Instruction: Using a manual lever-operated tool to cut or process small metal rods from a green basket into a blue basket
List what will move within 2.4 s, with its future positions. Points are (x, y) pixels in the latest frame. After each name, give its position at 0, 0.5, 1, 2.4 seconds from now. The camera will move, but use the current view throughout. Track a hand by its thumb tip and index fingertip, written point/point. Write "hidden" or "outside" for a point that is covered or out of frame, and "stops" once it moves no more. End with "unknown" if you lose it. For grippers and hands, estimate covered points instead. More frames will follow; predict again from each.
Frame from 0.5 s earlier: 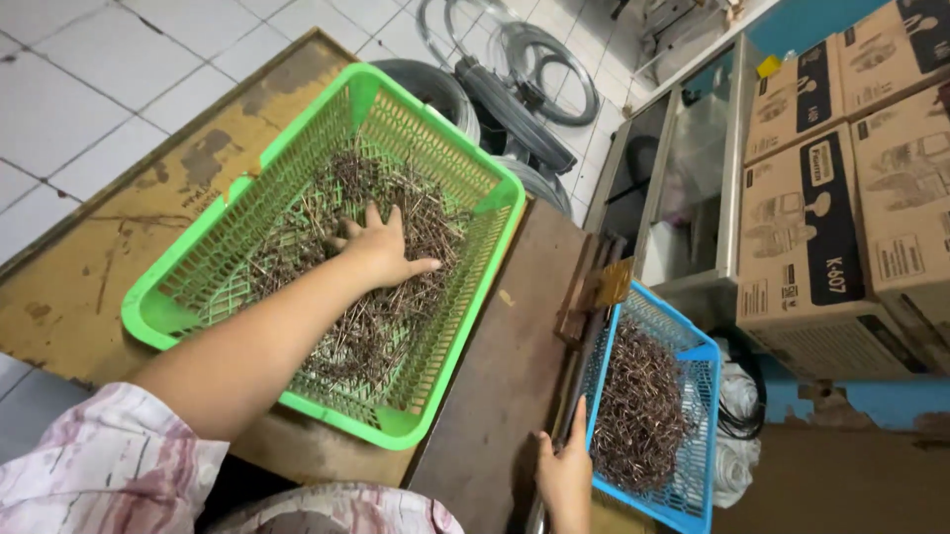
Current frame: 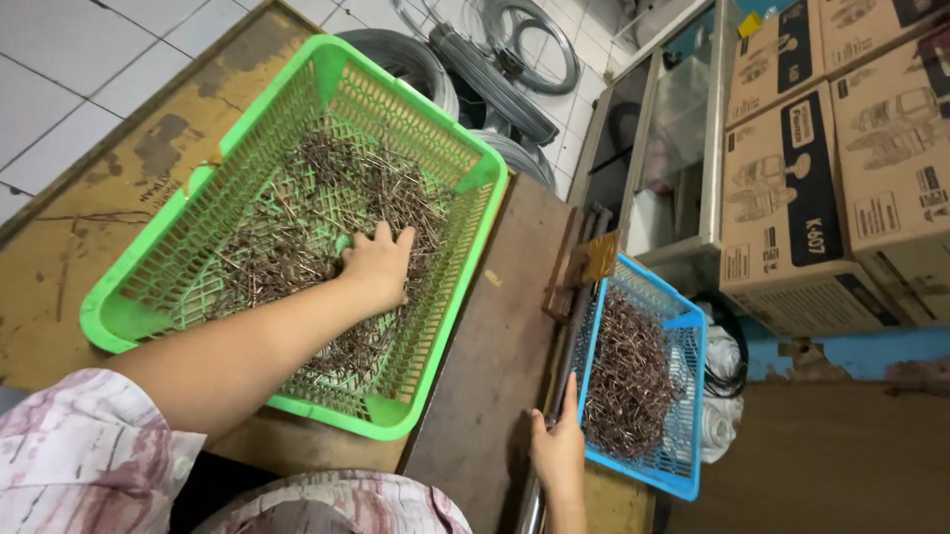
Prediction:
handful of small copper-colored metal rods: (401, 245) (401, 236) (390, 212) (396, 224)
left hand: (408, 301)/(408, 238) (397, 269)/(397, 225) (378, 202)/(397, 183) (396, 219)/(413, 203)

